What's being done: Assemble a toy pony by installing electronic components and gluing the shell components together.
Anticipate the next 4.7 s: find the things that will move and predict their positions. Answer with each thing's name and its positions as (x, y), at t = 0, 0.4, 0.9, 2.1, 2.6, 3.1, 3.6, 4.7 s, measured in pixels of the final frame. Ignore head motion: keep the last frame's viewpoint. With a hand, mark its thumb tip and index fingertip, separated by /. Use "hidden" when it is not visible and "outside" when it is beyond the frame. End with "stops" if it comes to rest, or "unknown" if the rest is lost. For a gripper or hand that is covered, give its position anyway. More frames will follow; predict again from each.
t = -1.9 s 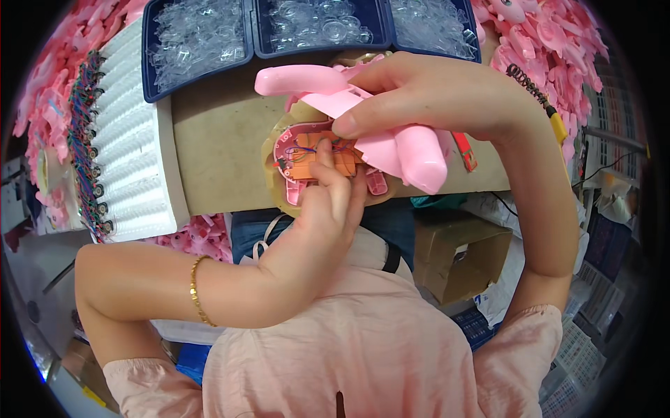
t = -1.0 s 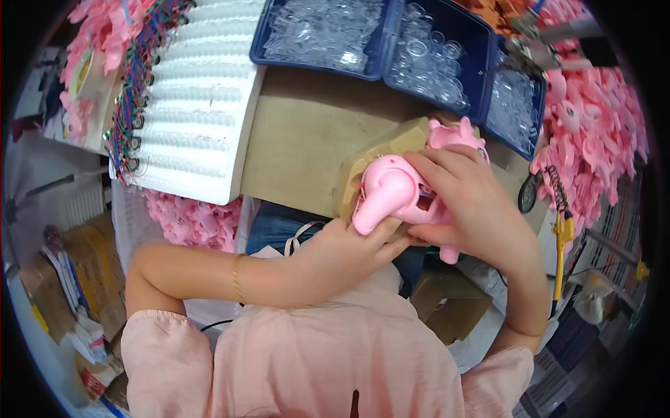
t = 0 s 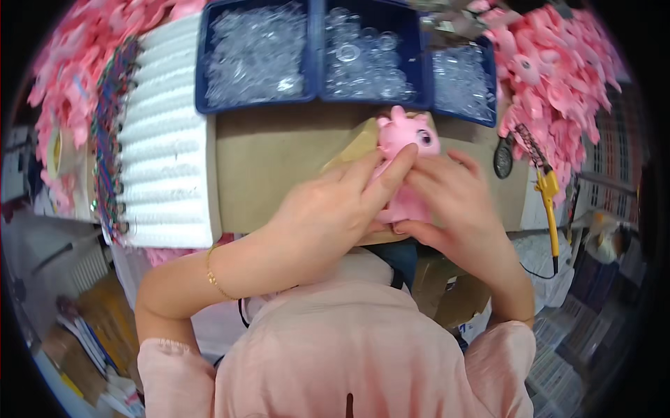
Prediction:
black hanging power screwdriver: (521, 9) (521, 9) (521, 9) (521, 9) hidden (590, 88) (583, 95) (636, 229)
left hand: (391, 226)/(407, 160) (379, 227)/(405, 173) (391, 222)/(399, 178) (392, 217)/(408, 173) (412, 205)/(414, 151) (416, 204)/(413, 144) (417, 205)/(416, 143) (396, 178)/(412, 139)
right hand: (417, 222)/(415, 186) (401, 239)/(389, 250) (407, 118)/(410, 114) (462, 87)/(457, 107) unknown

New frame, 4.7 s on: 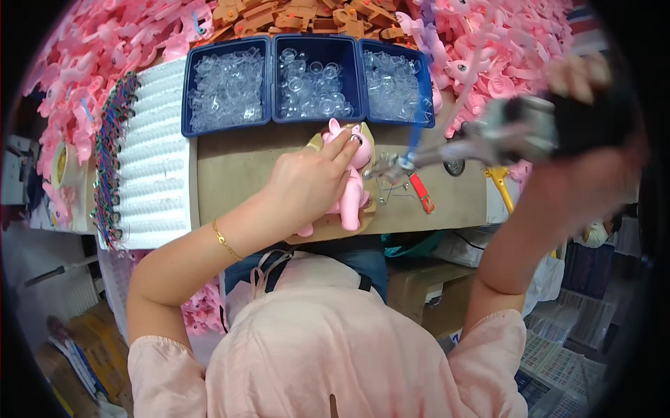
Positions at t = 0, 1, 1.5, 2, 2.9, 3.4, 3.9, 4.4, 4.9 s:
black hanging power screwdriver: (550, 127) (557, 91) (491, 93) (459, 53) (508, 98) (450, 116) (363, 29) stops
left hand: (338, 179)/(347, 144) (287, 98)/(288, 93) (252, 82)/(249, 74) (238, 137)/(242, 125) (318, 263)/(314, 258) (313, 268)/(311, 263) (309, 222)/(315, 200) (313, 212)/(305, 170) (308, 225)/(310, 191)

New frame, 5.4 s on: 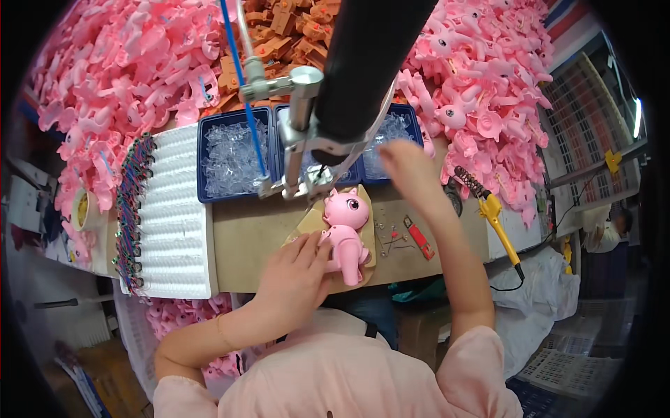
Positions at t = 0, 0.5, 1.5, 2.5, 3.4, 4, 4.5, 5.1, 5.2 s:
pink pony outer shell half: (344, 236) (311, 226) (277, 271) (300, 260) (302, 280) (201, 337) hidden hidden hidden
pink pony base shell half with electronics: hidden (281, 224) (246, 276) (272, 246) (278, 264) (185, 320) hidden hidden hidden
hollow pink pony shell half: hidden hidden hidden hidden hidden hidden hidden (364, 221) (344, 239)
left hand: (325, 277)/(328, 239) (293, 260)/(302, 237) (239, 313)/(283, 317) (311, 313)/(293, 250) (298, 309)/(291, 277) (184, 347)/(183, 326) (217, 218)/(226, 208) (245, 71)/(229, 62) (237, 65)/(225, 61)
right hand: (383, 158)/(383, 151) (402, 134)/(404, 131) (325, 293)/(326, 290) (304, 302)/(299, 250) (376, 227)/(333, 224) (342, 263)/(331, 245) (414, 91)/(427, 94) (431, 222)/(427, 211) (410, 243)/(404, 231)

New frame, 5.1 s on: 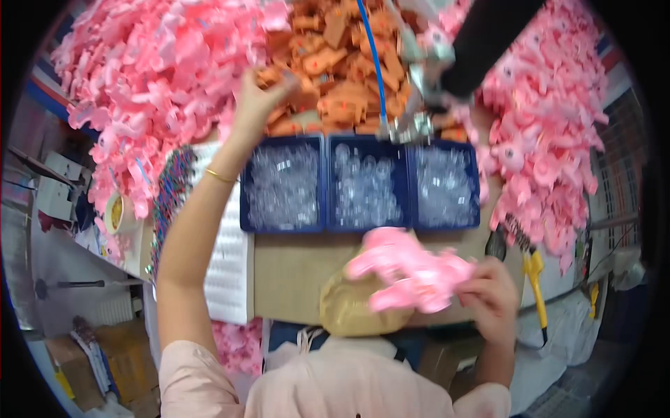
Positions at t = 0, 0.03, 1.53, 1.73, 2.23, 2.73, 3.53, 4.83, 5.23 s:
hollow pink pony shell half: (410, 272) (388, 288) (369, 285) stops
orange gearbox module: (285, 84) (283, 89) (377, 284) (364, 302) (366, 339) (366, 346) (373, 299) stops
left hand: (294, 86)/(276, 73) (285, 80)/(271, 72) (366, 304)/(367, 274) (346, 323)/(361, 286) (341, 353)/(364, 324) (353, 355)/(371, 332) (156, 217)/(152, 215) (308, 313)/(299, 295) (321, 319)/(320, 303)
right hand: (475, 280)/(474, 271) (451, 298)/(448, 288) (398, 276)/(395, 274) (394, 311)/(400, 274) (376, 353)/(389, 309) (395, 353)/(394, 328) (431, 297)/(428, 287) (371, 290)/(381, 235) (350, 317)/(356, 300)

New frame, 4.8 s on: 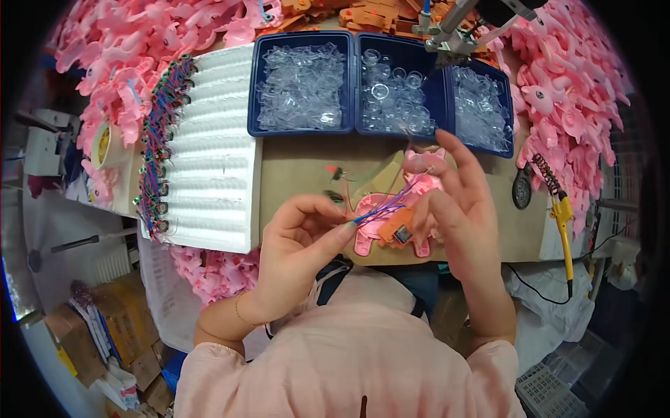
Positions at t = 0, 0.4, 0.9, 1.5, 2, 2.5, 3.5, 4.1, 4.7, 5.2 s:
colored wire harness with speaker and LED: (372, 209) (382, 219) (364, 243) (378, 241) (271, 199) (368, 232) (387, 240) stops
yellow soldering gun: (562, 213) (562, 213) (562, 213) (562, 213) (562, 213) (568, 206) (482, 307) (456, 313) (442, 308) (451, 310)
left hand: (342, 230)/(332, 207) (357, 239)/(359, 216) (349, 240)/(358, 236) (367, 263)/(367, 263) (276, 209)/(282, 199) (364, 240)/(364, 230) (385, 246)/(386, 239) stops
right hand: (425, 199)/(430, 141) (396, 236)/(408, 211) (441, 217)/(438, 187) (391, 235)/(384, 228) (469, 230)/(465, 215) (565, 216)/(577, 199) (465, 345)/(514, 314) (453, 341)/(464, 300) (440, 332)/(436, 299) (451, 332)/(449, 298)

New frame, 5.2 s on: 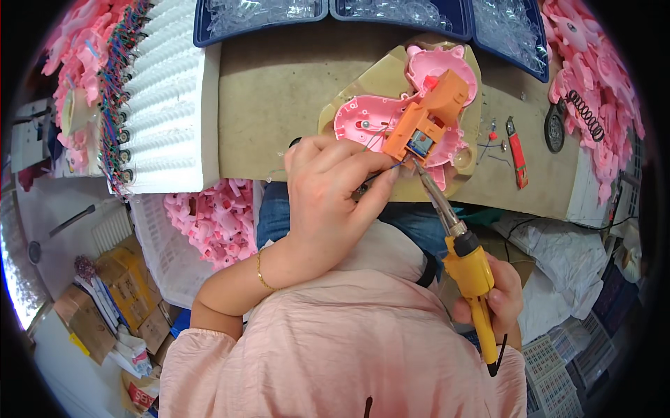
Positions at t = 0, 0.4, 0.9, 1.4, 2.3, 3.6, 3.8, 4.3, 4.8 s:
orange gearbox module: (427, 120) (427, 120) (427, 120) (427, 120) (427, 120) (427, 120) (429, 122) (428, 122) (426, 137)
colored wire harness with speaker and LED: (384, 170) (380, 161) (392, 163) (388, 164) (391, 163) (367, 162) (373, 170) (383, 165) (410, 164)
yellow soldering gun: (469, 272) (509, 251) (497, 254) (484, 252) (497, 254) (546, 132) (543, 127) (536, 122) (520, 140)
left hand: (386, 176)/(385, 168) (367, 173)/(377, 162) (385, 169)/(384, 163) (384, 165)/(383, 164) (388, 168)/(387, 164) (385, 160)/(379, 153) (397, 167)/(389, 150) (392, 168)/(391, 144) (391, 184)/(397, 163)
right hand: (467, 302)/(468, 253) (499, 306)/(517, 246) (477, 320)/(523, 264) (474, 293)/(492, 240) (480, 325)/(528, 268) (463, 172)/(503, 166) (445, 160)/(492, 156) (442, 162)/(491, 155) (426, 179)/(464, 178)

